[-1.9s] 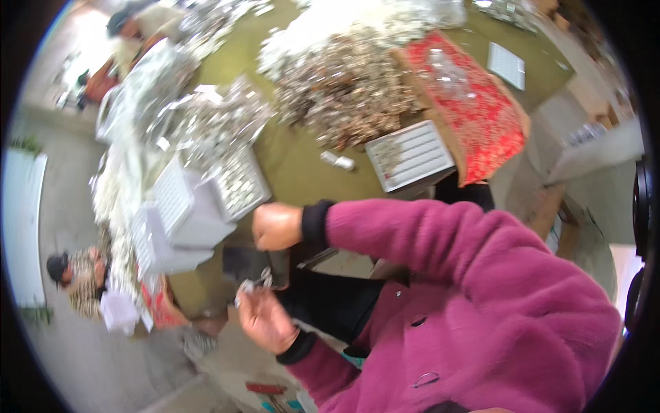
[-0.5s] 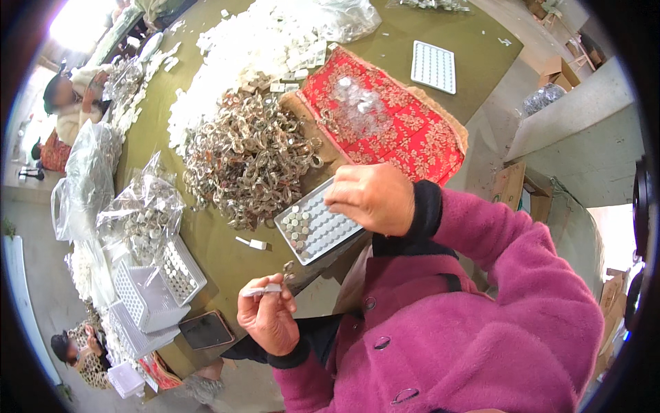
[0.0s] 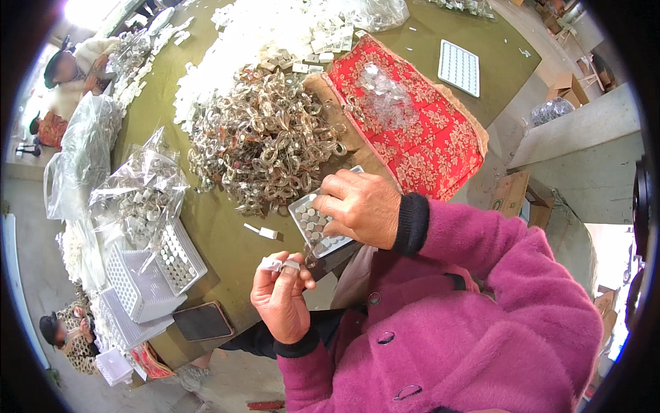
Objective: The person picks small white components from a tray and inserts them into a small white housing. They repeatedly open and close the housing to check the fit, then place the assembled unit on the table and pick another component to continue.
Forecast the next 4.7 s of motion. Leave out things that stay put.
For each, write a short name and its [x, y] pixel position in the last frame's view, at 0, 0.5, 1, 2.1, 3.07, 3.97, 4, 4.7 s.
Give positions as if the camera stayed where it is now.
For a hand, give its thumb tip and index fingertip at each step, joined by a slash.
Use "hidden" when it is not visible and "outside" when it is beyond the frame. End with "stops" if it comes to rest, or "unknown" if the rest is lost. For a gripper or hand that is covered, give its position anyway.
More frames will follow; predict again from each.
small white hinged housing with metal key clasp: [277, 265] [280, 261] [290, 271] [302, 253] [306, 252] [308, 240] [309, 237] [354, 223]
left hand: [287, 269]/[279, 253] [292, 273]/[281, 250] [301, 276]/[295, 259] [324, 261]/[308, 242] [325, 260]/[306, 245] [331, 244]/[318, 229] [335, 241]/[319, 226] [351, 227]/[336, 206]
right hand: [328, 228]/[323, 207] [330, 214]/[327, 207] [329, 213]/[327, 203] [331, 253]/[327, 249] [321, 253]/[320, 244] [335, 238]/[327, 220] [336, 235]/[326, 219] [362, 200]/[362, 228]

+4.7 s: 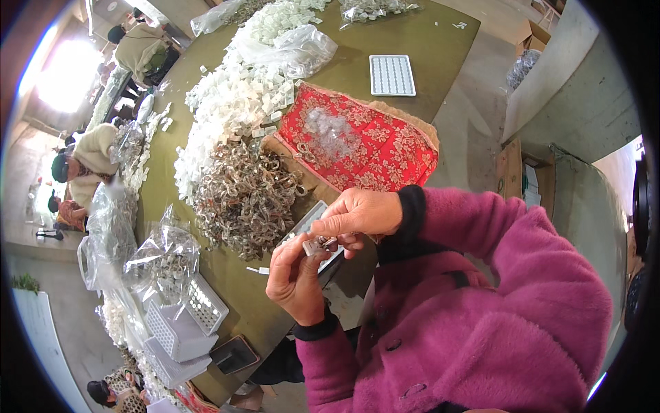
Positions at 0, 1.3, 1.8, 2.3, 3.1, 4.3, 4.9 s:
small white hinged housing with metal key clasp: [318, 247] [361, 244] [341, 231] [335, 233] [328, 242] hidden hidden
left hand: [319, 251]/[301, 237] [370, 249]/[355, 241] [342, 238]/[327, 223] [329, 238]/[315, 227] [316, 247]/[315, 229] [162, 277]/[152, 277] [258, 274]/[252, 270]
right hand: [314, 227]/[326, 249] [363, 243]/[368, 246] [357, 187]/[353, 184] [352, 185]/[349, 182] [340, 233]/[334, 223] [349, 218]/[344, 216] [414, 393]/[396, 388]

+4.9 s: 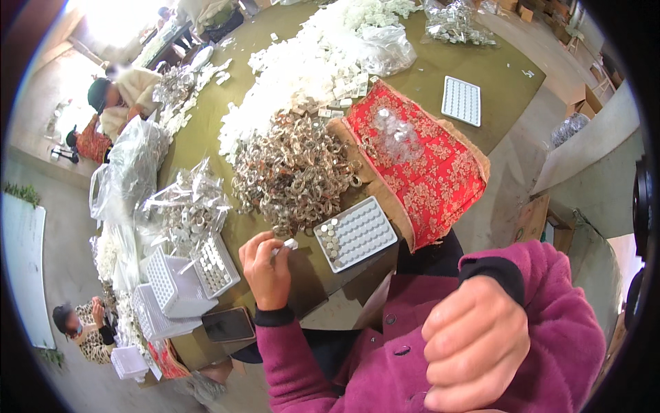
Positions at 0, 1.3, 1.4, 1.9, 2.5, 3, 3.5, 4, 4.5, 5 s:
small white hinged housing: [288, 246] [266, 262] [262, 264] [269, 275] [286, 283] [315, 280] [321, 272] [317, 278] [317, 280] [321, 276]
metal key clasp with chain: hidden hidden hidden [280, 259] [325, 248] [353, 238] [364, 254] hidden hidden hidden
left hand: [283, 251]/[279, 245] [277, 254]/[272, 245] [270, 259]/[262, 248] [281, 264]/[267, 255] [299, 271]/[292, 265] [315, 271]/[296, 239] [319, 273]/[310, 261] [329, 271]/[313, 259] [328, 276]/[316, 262] [330, 271]/[317, 259]
right hand: [446, 394]/[431, 387] [263, 190]/[265, 179] [274, 248]/[270, 243] [286, 262]/[290, 250] [315, 262]/[311, 254] [327, 252]/[322, 242] [337, 260]/[334, 257] [343, 266]/[336, 262] [338, 270]/[335, 264] [343, 266]/[338, 261]

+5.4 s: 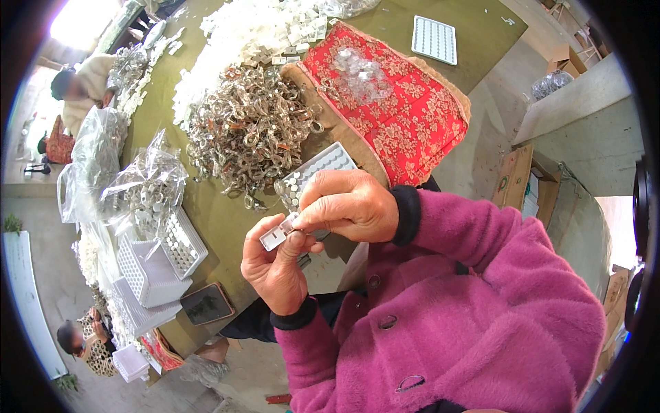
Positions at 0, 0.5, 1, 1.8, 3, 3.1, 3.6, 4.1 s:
small white hinged housing: [278, 234] [280, 229] [299, 234] [277, 246] [294, 202] [297, 201] [299, 201] [296, 218]
metal key clasp with chain: hidden [340, 209] [335, 204] [303, 229] hidden hidden hidden hidden
left hand: [294, 232]/[276, 214] [294, 229]/[277, 211] [305, 228]/[289, 217] [273, 248]/[273, 232] [317, 211]/[302, 194] [318, 211]/[304, 194] [317, 212]/[305, 193] [309, 220]/[303, 202]
right hand: [313, 227]/[304, 225] [315, 220]/[314, 209] [318, 218]/[316, 206] [325, 212]/[315, 189] [313, 200]/[314, 195] [311, 199]/[314, 195] [319, 202]/[324, 198] [321, 211]/[323, 210]

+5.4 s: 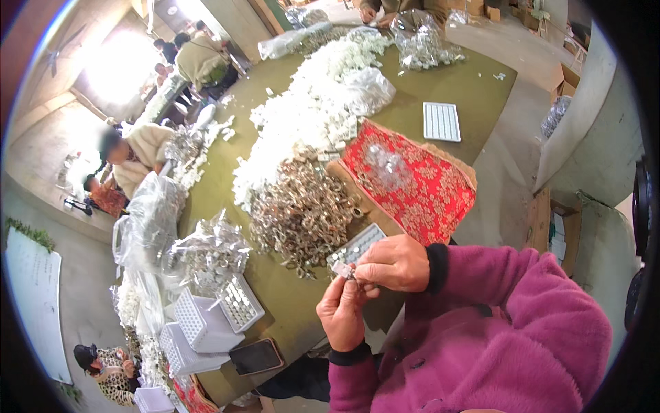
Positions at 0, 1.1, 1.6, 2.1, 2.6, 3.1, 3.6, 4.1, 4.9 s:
small white hinged housing: [344, 271] [348, 284] [360, 284] [367, 287] [381, 274] [374, 269] [370, 277] [369, 290] [361, 296]
metal key clasp with chain: hidden [378, 301] hidden hidden hidden [387, 282] [391, 296] hidden hidden
left hand: [350, 282]/[351, 266] [361, 291]/[351, 278] [365, 291]/[352, 275] [373, 296]/[362, 283] [387, 282]/[377, 269] [373, 277]/[364, 265] [369, 281]/[354, 275] [364, 294]/[359, 278] [363, 299]/[358, 289]
right hand: [369, 283]/[362, 275] [358, 285]/[354, 291] [365, 278]/[374, 290] [371, 288]/[386, 292] [385, 278]/[393, 286] [404, 219]/[402, 215] [404, 222]/[400, 221] [381, 283]/[378, 277] [374, 295]/[372, 287]

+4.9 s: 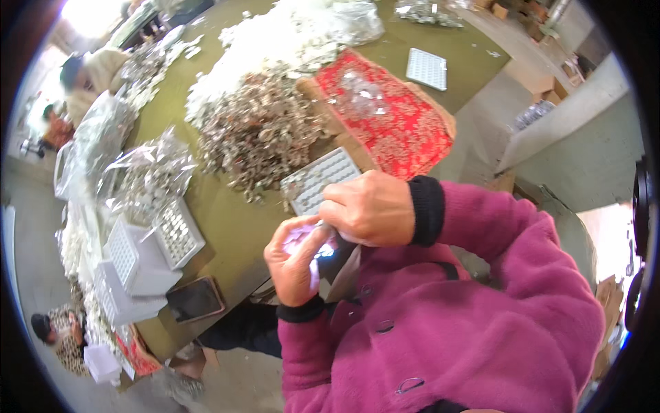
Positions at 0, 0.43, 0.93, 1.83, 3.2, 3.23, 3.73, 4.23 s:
small white hinged housing: [321, 226] [319, 229] [224, 217] hidden hidden hidden hidden hidden
metal key clasp with chain: hidden hidden hidden hidden [346, 180] [347, 177] [353, 142] [351, 144]
left hand: [323, 230]/[318, 218] [307, 229]/[310, 219] [216, 219]/[209, 211] [270, 224]/[266, 218] [340, 189]/[344, 181] [341, 186]/[345, 178] [319, 110]/[320, 100] [295, 84]/[300, 85]
right hand: [337, 226]/[335, 216] [330, 219]/[325, 214] [315, 223]/[303, 210] [294, 236]/[279, 208] [353, 187]/[342, 177] [352, 185]/[339, 174] [358, 146]/[355, 136] [359, 149]/[357, 141]

